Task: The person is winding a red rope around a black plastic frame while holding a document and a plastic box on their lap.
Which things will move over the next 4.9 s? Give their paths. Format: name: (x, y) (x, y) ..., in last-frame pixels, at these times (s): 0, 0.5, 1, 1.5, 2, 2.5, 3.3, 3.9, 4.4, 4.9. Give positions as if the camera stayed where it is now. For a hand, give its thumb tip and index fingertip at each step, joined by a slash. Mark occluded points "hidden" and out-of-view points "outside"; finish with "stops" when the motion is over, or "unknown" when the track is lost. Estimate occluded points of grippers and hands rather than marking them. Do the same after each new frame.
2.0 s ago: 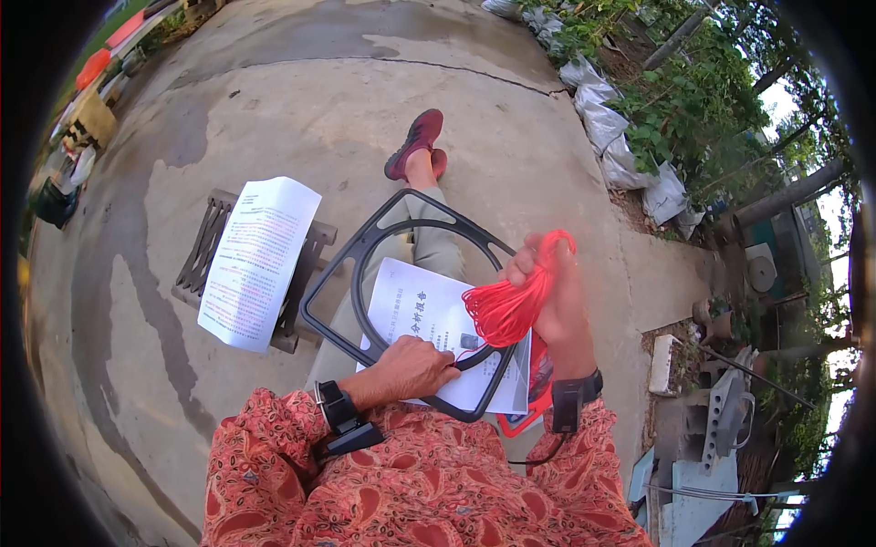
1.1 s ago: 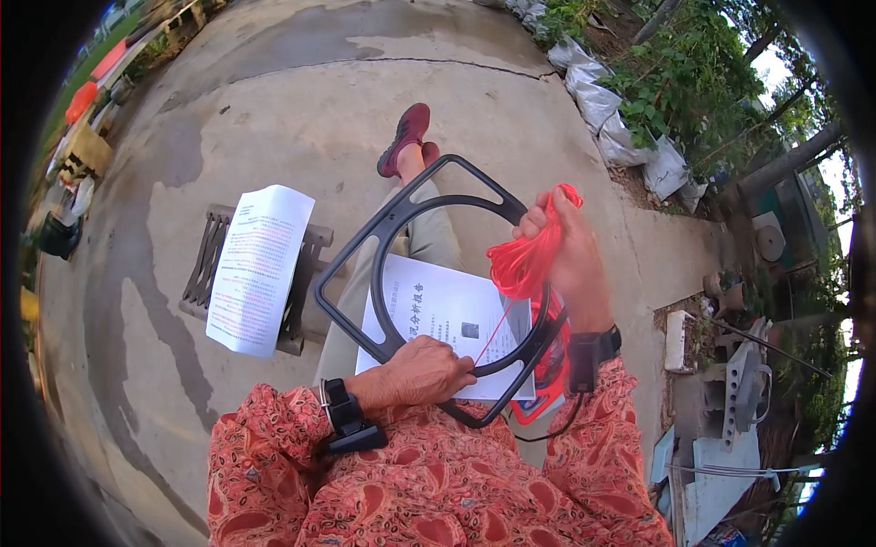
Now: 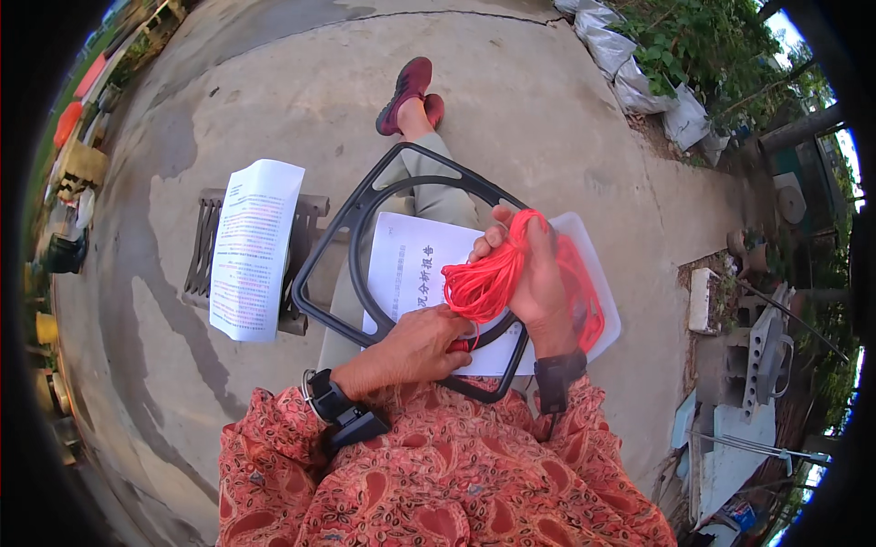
red rope bundle: (490, 276) (490, 281) (496, 280) (497, 290) (489, 298) (480, 304) (464, 306) (466, 314) (465, 319) (463, 324)
left hand: (465, 359)/(466, 334) (442, 357)/(442, 345) (430, 323)/(440, 314) (492, 301)/(488, 265) (491, 288)/(488, 270) (476, 288)/(478, 277) (464, 274)/(470, 259) (458, 281)/(470, 275) (470, 305)/(475, 280) (476, 316)/(482, 293)
right hand: (538, 217)/(497, 213) (536, 224)/(498, 220) (543, 223)/(503, 218) (533, 255)/(475, 225) (521, 271)/(478, 233) (493, 293)/(513, 246) (505, 303)/(523, 288) (488, 303)/(497, 283) (492, 302)/(492, 284) (493, 310)/(497, 301)

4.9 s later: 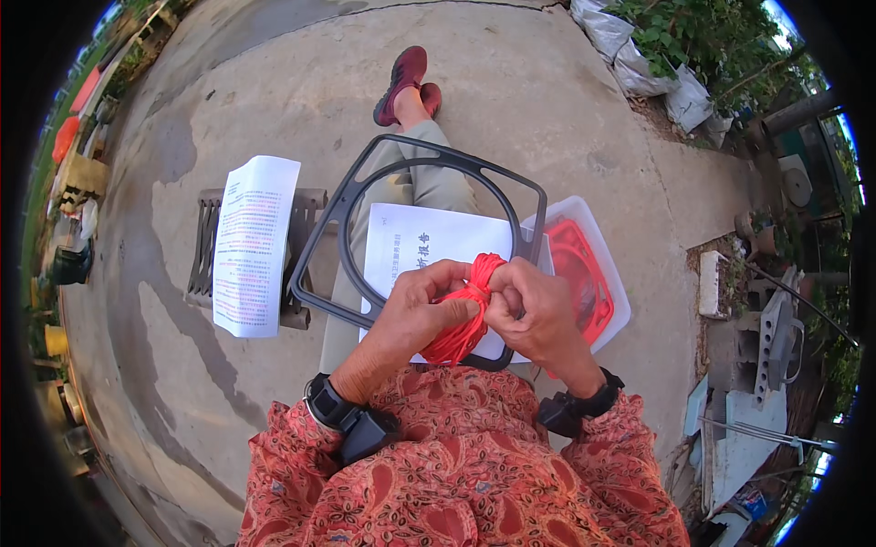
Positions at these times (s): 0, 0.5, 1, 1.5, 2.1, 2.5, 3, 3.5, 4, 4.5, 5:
red rope bundle: (465, 312) (460, 315) (469, 315) (467, 313) (464, 321) (469, 311) (467, 292) (461, 287) (465, 287) stops
left hand: (478, 303)/(484, 279) (471, 304)/(479, 284) (473, 298)/(482, 282) (466, 298)/(475, 282) (467, 293)/(480, 295) (462, 281)/(477, 285) (457, 271)/(467, 266) (450, 269)/(465, 261) (454, 269)/(465, 259) (460, 275)/(470, 264) (466, 274)/(475, 259)
right hand: (496, 296)/(499, 286) (492, 299)/(492, 291) (501, 287)/(499, 290) (521, 276)/(515, 279) (482, 310)/(492, 303) (495, 308)/(496, 299) (484, 317)/(506, 296) (469, 315)/(474, 304) (484, 301)/(488, 288) (481, 302)/(488, 287) (478, 302)/(489, 281)

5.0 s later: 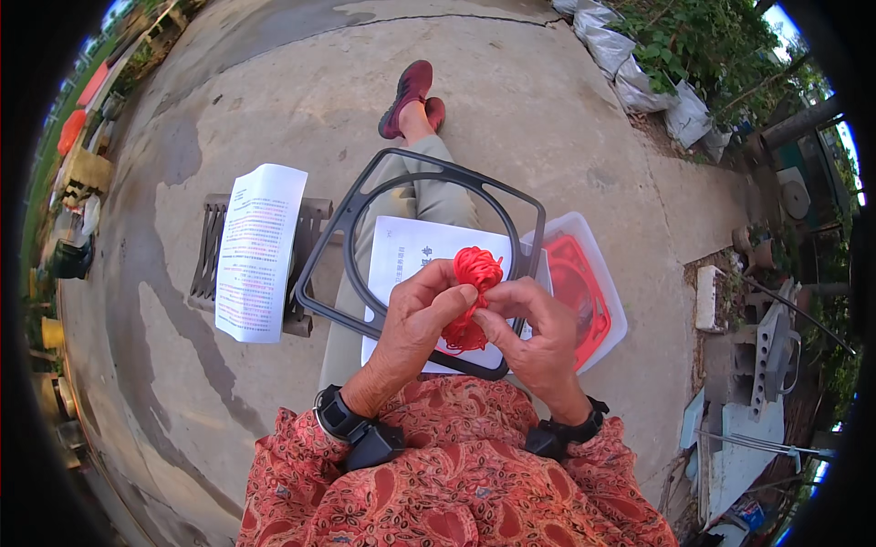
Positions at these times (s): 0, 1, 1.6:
red rope bundle: (471, 298) (472, 310) (465, 318)
left hand: (470, 287)/(478, 273) (474, 299)/(480, 287) (470, 304)/(472, 293)
right hand: (480, 314)/(491, 294) (499, 311)/(497, 296) (491, 314)/(496, 304)

